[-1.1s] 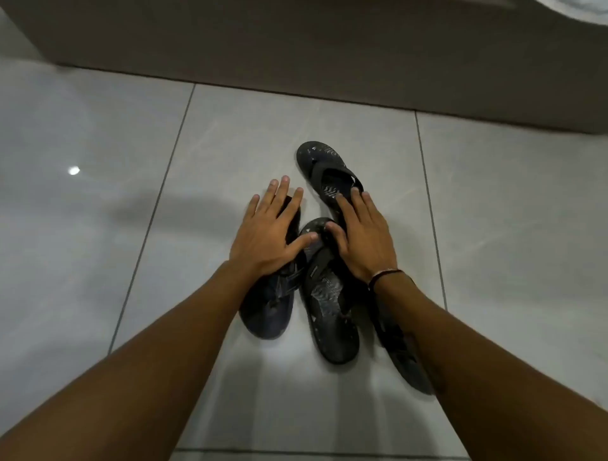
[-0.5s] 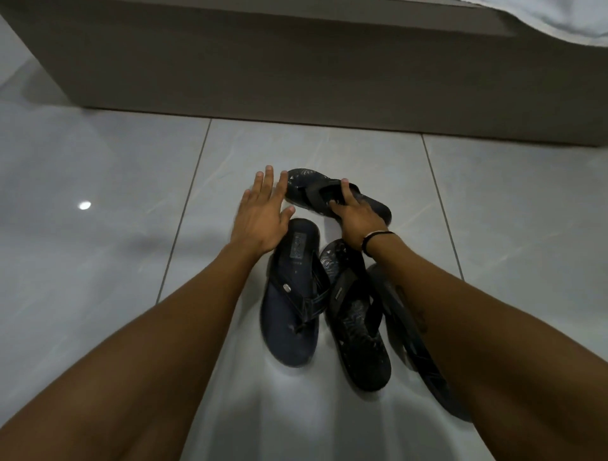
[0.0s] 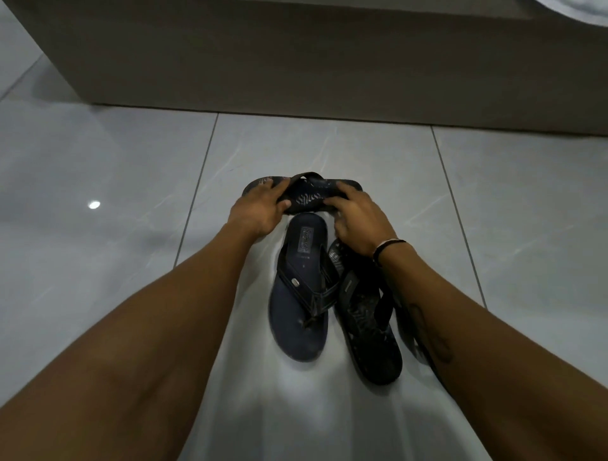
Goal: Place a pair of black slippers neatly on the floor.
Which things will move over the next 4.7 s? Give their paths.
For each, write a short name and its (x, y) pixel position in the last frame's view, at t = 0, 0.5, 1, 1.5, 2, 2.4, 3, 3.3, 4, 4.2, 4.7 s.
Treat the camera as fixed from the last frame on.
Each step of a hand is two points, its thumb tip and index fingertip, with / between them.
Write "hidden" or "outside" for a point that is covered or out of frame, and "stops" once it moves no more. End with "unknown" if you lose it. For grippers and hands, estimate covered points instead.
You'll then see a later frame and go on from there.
black patterned flip-flop: (303, 193) (246, 186) (228, 189) (226, 185) (212, 189) (209, 190) (207, 198) (207, 220) (212, 255) stops
black patterned flip-flop: (364, 309) (360, 290) (373, 198) (350, 177) (311, 174) (258, 169) (249, 201) (248, 226) (258, 262) (257, 264) (262, 268)
left hand: (286, 200)/(283, 177) (233, 201)/(221, 184) (218, 206)/(203, 189) (225, 205)/(204, 185) (217, 206)/(198, 194) (215, 212)/(194, 199) (212, 227)/(192, 209) (212, 252)/(193, 232) (225, 292)/(192, 280) (224, 293)/(187, 281) (288, 277)/(252, 250)
right hand: (337, 220)/(327, 203) (354, 278)/(343, 221) (393, 199)/(393, 174) (363, 197)/(366, 158) (330, 190)/(321, 163) (275, 186)/(267, 161) (235, 238)/(246, 209) (230, 268)/(243, 222) (238, 314)/(256, 261) (237, 313)/(254, 261) (332, 257)/(331, 221)

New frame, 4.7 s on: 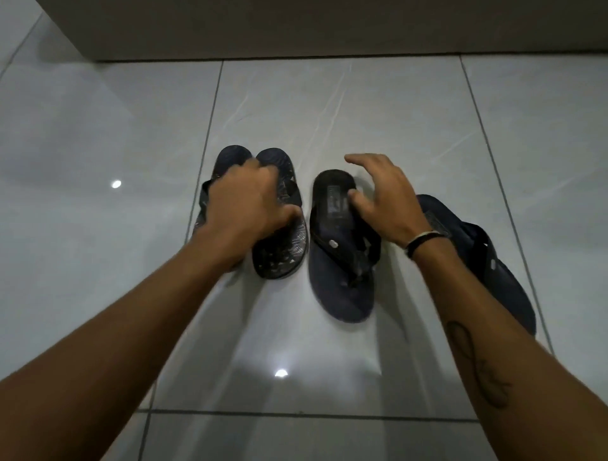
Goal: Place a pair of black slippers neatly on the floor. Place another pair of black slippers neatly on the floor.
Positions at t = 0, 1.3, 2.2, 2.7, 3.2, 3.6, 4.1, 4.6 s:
black patterned flip-flop: (220, 190) (220, 190) (220, 190) (220, 190) (186, 212) (98, 227) (96, 228) (138, 210)
black patterned flip-flop: (279, 213) (279, 213) (279, 213) (279, 213) (232, 219) (145, 234) (141, 234) (163, 231)
black flip-flop with heel label: (342, 243) (403, 207) (419, 209) stops
black flip-flop with heel label: (480, 261) (494, 237) (494, 205) stops
left hand: (304, 217)/(266, 192) (427, 255)/(423, 182) (443, 254)/(440, 166) (289, 243)/(275, 156) (195, 263)/(191, 187) (99, 286)/(113, 203) (101, 276)/(110, 190) (367, 214)/(349, 142)
right hand: (350, 196)/(348, 158) (462, 248)/(464, 193) (470, 223)/(474, 150) (302, 231)/(303, 156) (226, 261)/(225, 185) (132, 276)/(145, 198) (113, 252)/(130, 170) (384, 176)/(389, 130)

